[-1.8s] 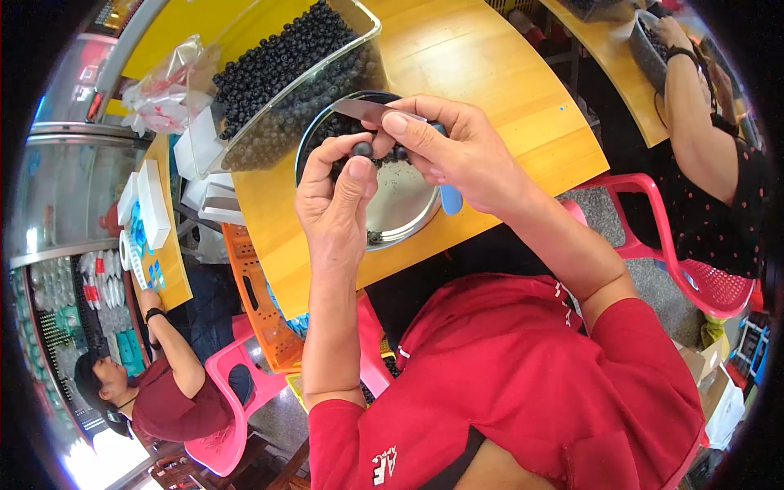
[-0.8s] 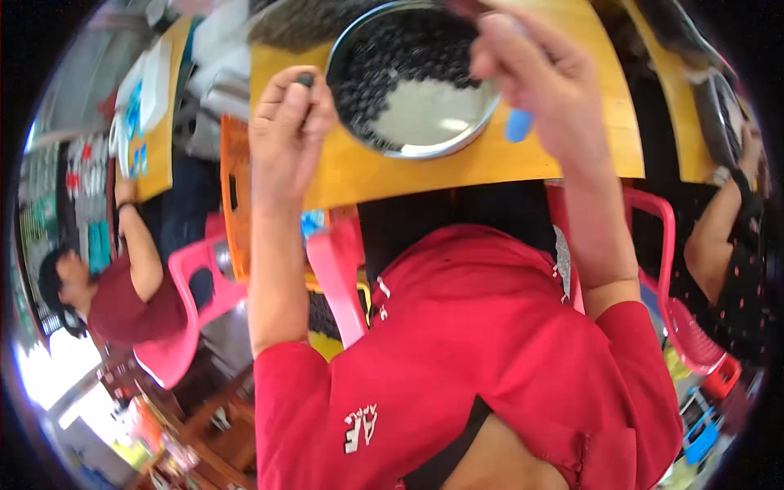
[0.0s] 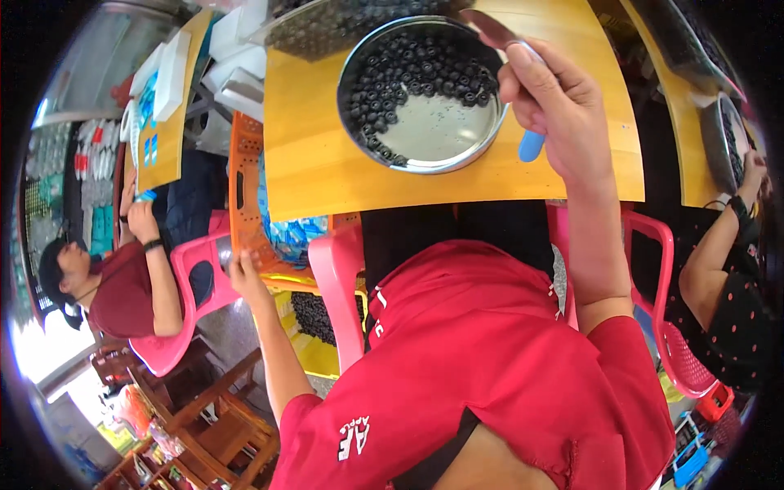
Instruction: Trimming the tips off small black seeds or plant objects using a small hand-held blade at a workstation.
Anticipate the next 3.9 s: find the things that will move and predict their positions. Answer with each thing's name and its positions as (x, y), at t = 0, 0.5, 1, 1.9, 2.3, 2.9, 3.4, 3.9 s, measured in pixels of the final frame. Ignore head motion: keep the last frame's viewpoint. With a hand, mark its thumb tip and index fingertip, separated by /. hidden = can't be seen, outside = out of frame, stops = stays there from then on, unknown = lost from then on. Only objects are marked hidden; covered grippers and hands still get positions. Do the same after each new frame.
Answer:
small knife with blue handle: (527, 64) (527, 64) (530, 65) (501, 76) (504, 77) (497, 68) (484, 79) (531, 64)
small black bead: hidden hidden hidden (447, 81) (454, 82) (434, 73) (431, 76) (394, 62)
left hand: (246, 255)/(247, 249) (393, 189)/(416, 155) (392, 179)/(397, 159) (451, 96)/(436, 36) (459, 95)/(445, 44) (428, 83)/(439, 62) (423, 80)/(433, 60) (387, 46)/(412, 46)
right hand: (524, 54)/(497, 39) (523, 61)/(498, 49) (520, 61)/(495, 51) (471, 74)/(464, 54) (472, 69)/(457, 54) (473, 68)/(451, 47) (476, 71)/(442, 50) (523, 55)/(488, 38)

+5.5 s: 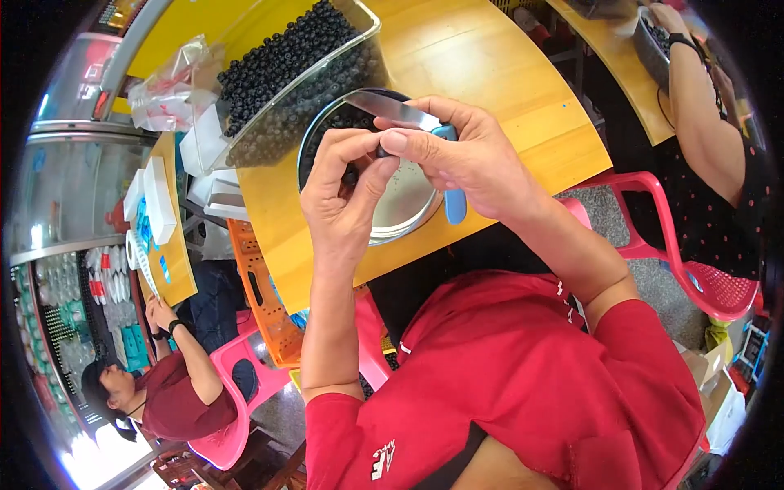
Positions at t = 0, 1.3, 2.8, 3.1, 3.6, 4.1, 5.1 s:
small knife with blue handle: (431, 125) (421, 135) (427, 122) (424, 124) (418, 121) (410, 132) (412, 122)
small black bead: (383, 151) (363, 163) hidden hidden hidden hidden hidden
left hand: (396, 161)/(387, 140) (363, 167)/(364, 156) (386, 149)/(366, 135) (386, 148)/(370, 131) (377, 151)/(367, 131) (362, 147)/(361, 129) (360, 154)/(359, 130)
right hand: (395, 131)/(384, 124) (402, 131)/(383, 138) (396, 129)/(386, 134) (396, 125)/(386, 132) (385, 122)/(379, 124) (397, 127)/(369, 117) (397, 120)/(371, 123)

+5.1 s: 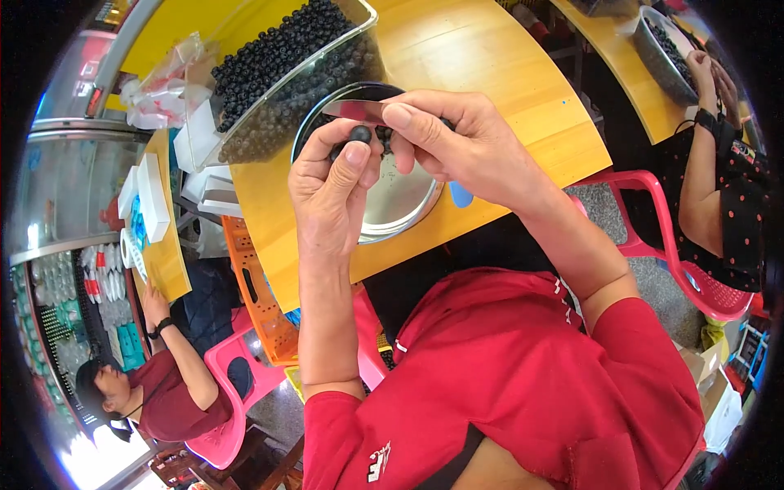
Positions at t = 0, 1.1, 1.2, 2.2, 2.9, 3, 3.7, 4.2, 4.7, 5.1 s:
small knife with blue handle: (409, 116) (415, 116) (416, 115) (432, 105) (426, 100) (424, 100) (418, 111) (404, 122) (408, 124) (407, 127)
small black bead: hidden hidden hidden (341, 110) (356, 119) (357, 120) (363, 136) (343, 135) (349, 131) (348, 139)
left hand: (355, 149)/(355, 124) (355, 146)/(360, 121) (351, 143)/(358, 120) (341, 117)/(347, 106) (343, 131)/(350, 104) (349, 131)/(353, 107) (371, 146)/(364, 129) (338, 144)/(343, 123) (341, 135)/(344, 122) (339, 149)/(339, 132)
right hand: (394, 114)/(367, 117) (379, 124)/(365, 118) (379, 124)/(364, 120) (398, 101)/(385, 106) (383, 108)/(371, 98) (377, 110)/(369, 94) (375, 121)/(371, 113) (376, 121)/(358, 114) (383, 127)/(358, 116) (380, 131)/(348, 120)

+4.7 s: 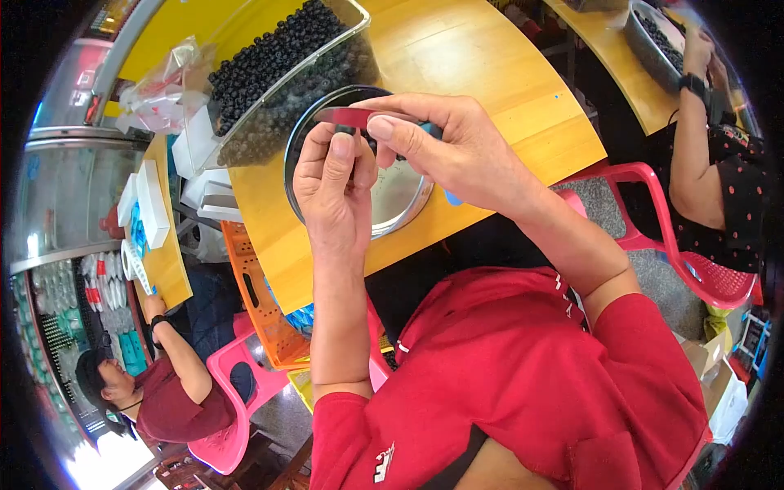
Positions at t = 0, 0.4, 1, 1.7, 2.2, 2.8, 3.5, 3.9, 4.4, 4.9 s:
small knife with blue handle: (402, 121) (402, 124) (422, 101) (425, 101) (417, 111) (413, 112) (410, 113) (413, 108) (406, 124) (427, 107)
small black bead: hidden hidden hidden hidden (360, 122) (355, 133) (366, 138) (355, 135) (354, 140) hidden
left hand: (337, 134)/(340, 122) (336, 148)/(336, 132) (255, 138)/(277, 154) (341, 175)/(333, 166) (362, 135)/(351, 112) (359, 143)/(346, 120) (375, 150)/(357, 129) (356, 146)/(351, 127) (349, 150)/(347, 131) (236, 305)/(245, 304)
right hand: (378, 124)/(354, 115) (375, 128)/(344, 119) (401, 97)/(376, 96) (398, 102)/(377, 104) (386, 103)/(369, 109) (376, 121)/(369, 118) (378, 125)/(367, 113) (392, 103)/(370, 105) (388, 123)/(364, 121) (416, 87)/(387, 83)

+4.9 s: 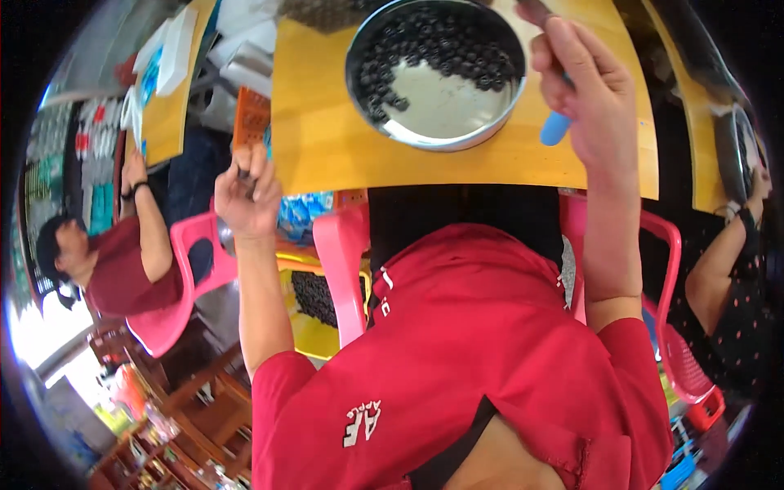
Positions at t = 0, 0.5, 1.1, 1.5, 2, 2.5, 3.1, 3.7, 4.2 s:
small knife with blue handle: (559, 55) (552, 49) (559, 46) (546, 50) (545, 56) (540, 56) (527, 57) (525, 54) (570, 49)
small black bead: hidden hidden hidden (465, 62) (493, 47) (484, 55) (472, 43) (471, 43) hidden
left hand: (230, 166)/(241, 168) (268, 267)/(271, 265) (407, 109)/(397, 94) (454, 62)/(464, 48) (484, 57)/(492, 32) (484, 66)/(477, 34) (466, 45)/(471, 35) (464, 51)/(468, 30) outside
right hand: (563, 32)/(530, 12) (556, 33)/(522, 17) (561, 40)/(528, 26) (540, 40)/(513, 32) (516, 46)/(501, 27) (512, 44)/(493, 21) (521, 47)/(495, 21) (516, 44)/(482, 27) (561, 34)/(529, 23)

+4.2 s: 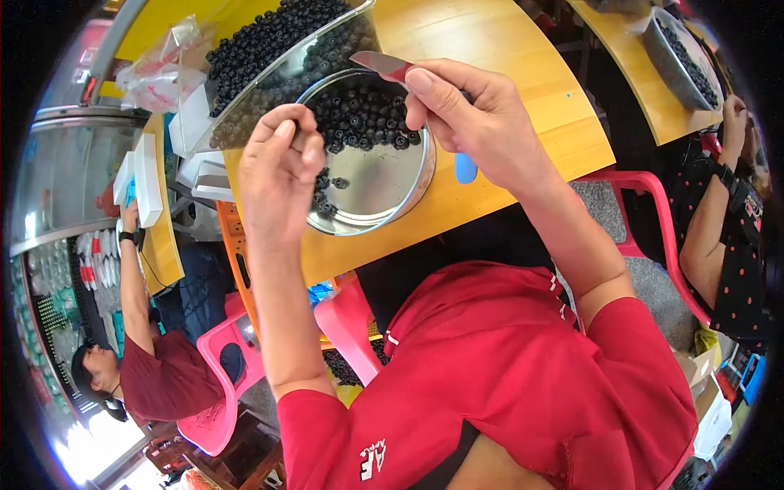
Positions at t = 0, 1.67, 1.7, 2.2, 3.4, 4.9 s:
small knife with blue handle: (436, 85) (413, 107) (413, 106) (411, 113) (405, 112) (421, 104)
small black bead: hidden (374, 135) (374, 135) (366, 131) (348, 127) hidden
left hand: (281, 120)/(301, 105) (381, 145)/(376, 124) (380, 146)/(376, 125) (362, 135)/(362, 114) (341, 140)/(342, 116) (372, 133)/(362, 113)
right hand: (418, 78)/(391, 82) (373, 116)/(371, 106) (374, 115)/(372, 107) (381, 111)/(363, 114) (387, 110)/(364, 112) (386, 105)/(369, 101)

